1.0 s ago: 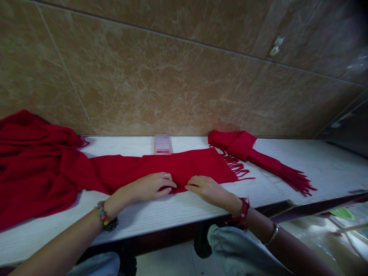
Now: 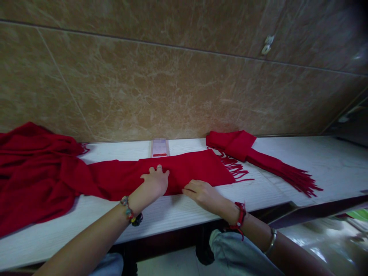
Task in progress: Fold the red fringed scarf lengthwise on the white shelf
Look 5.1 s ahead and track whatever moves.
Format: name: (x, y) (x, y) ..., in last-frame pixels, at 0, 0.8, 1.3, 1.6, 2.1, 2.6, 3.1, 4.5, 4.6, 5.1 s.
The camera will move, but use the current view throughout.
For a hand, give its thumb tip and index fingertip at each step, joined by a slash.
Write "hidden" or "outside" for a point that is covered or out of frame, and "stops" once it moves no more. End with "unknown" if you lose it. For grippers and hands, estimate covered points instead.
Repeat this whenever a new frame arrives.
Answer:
left hand: (161, 179)/(169, 172) (168, 184)/(180, 180) (158, 173)/(165, 166) (165, 179)/(172, 172) (162, 182)/(170, 177) (164, 183)/(172, 178) (163, 179)/(170, 173) (183, 183)/(187, 174) (185, 178)/(188, 170) (179, 181)/(180, 168)

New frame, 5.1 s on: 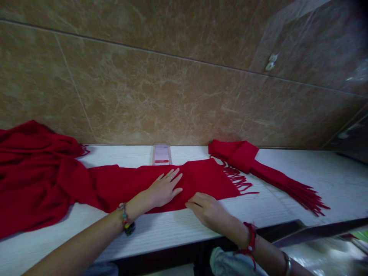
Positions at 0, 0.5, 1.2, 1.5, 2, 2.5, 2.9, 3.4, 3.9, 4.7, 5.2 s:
left hand: (181, 190)/(182, 176) (151, 208)/(160, 201) (152, 198)/(159, 201) (153, 203)/(161, 203) (163, 214)/(170, 211) (158, 192)/(173, 192) (156, 189)/(171, 186) (166, 187)/(175, 182) (164, 191)/(166, 178) (149, 208)/(158, 202) (148, 198)/(155, 200)
right hand: (191, 207)/(187, 208) (185, 207)/(180, 204) (179, 199)/(180, 205) (178, 203)/(177, 206) (179, 209)/(177, 208) (179, 210)/(177, 209) (180, 210)/(177, 208) (179, 208)/(178, 210) (180, 209)/(176, 209) (171, 202)/(172, 205) (166, 204)/(165, 202)

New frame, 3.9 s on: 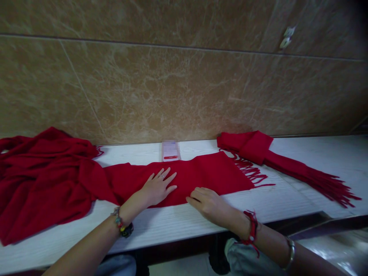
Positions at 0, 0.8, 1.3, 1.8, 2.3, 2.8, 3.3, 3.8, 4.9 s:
left hand: (175, 186)/(176, 173) (162, 202)/(170, 197) (160, 193)/(167, 194) (165, 208)/(170, 208) (170, 192)/(174, 187) (170, 182)/(174, 177) (165, 198)/(173, 188) (155, 201)/(162, 197) (155, 202)/(163, 204)
right hand: (192, 203)/(188, 203) (183, 196)/(184, 199) (178, 198)/(177, 196) (182, 208)/(177, 205) (183, 209)/(179, 207) (184, 208)/(180, 207) (185, 206)/(181, 205) (178, 197)/(178, 199) (174, 208)/(171, 207)

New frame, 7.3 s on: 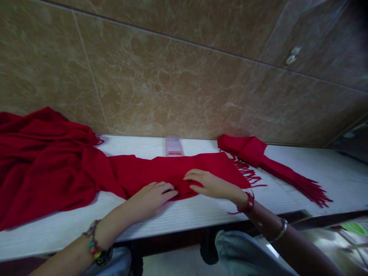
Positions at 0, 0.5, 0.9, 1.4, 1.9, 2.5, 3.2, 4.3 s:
long red fringed scarf: (169, 172) (172, 170) (173, 170) (173, 170) (174, 170) (174, 172) (175, 168) (175, 165)
left hand: (170, 200)/(178, 195) (172, 191)/(175, 191) (172, 192)/(175, 195) (171, 193)/(178, 196) (175, 193)/(178, 193) (183, 200)/(188, 198) (184, 186)/(194, 183) (197, 177)/(201, 174)
right hand: (191, 185)/(182, 180) (193, 192)/(190, 193) (196, 192)/(193, 194) (201, 190)/(199, 193) (197, 193)/(196, 194) (203, 194)/(198, 198) (201, 198)/(193, 195) (202, 197)/(193, 195)

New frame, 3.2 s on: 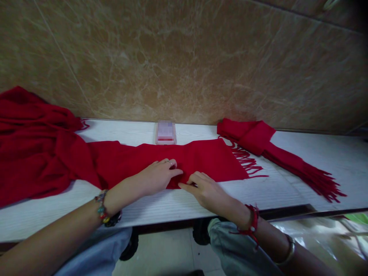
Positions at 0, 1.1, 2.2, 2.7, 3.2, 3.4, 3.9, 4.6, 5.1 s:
left hand: (170, 176)/(182, 173) (185, 166)/(192, 163) (156, 191)/(163, 179) (158, 179)/(160, 180) (154, 188)/(162, 189) (158, 193)/(166, 191) (151, 172)/(162, 167) (142, 182)/(151, 182) (139, 184)/(151, 187)
right hand: (188, 189)/(179, 185) (189, 188)/(179, 186) (184, 186)/(180, 182) (175, 184)/(174, 181) (175, 190)/(174, 192) (175, 191)/(173, 191) (176, 192)/(174, 191) (173, 185)/(171, 184) (166, 190)/(165, 189)

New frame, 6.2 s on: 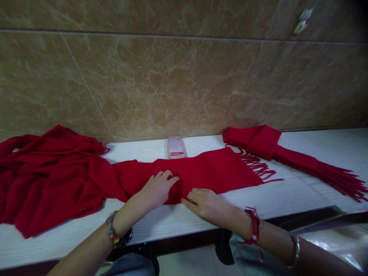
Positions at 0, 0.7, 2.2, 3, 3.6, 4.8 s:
long red fringed scarf: (173, 170) (173, 171) (169, 177) (169, 178) (172, 175) (172, 179)
left hand: (165, 186)/(178, 178) (173, 180)/(178, 172) (175, 187)/(161, 167) (175, 189)/(161, 167) (174, 189)/(161, 166) (159, 161)/(161, 159)
right hand: (189, 205)/(185, 203) (189, 205)/(184, 203) (180, 182)/(174, 171) (192, 171)/(192, 161) (229, 160)/(224, 153) (185, 180)/(182, 168)

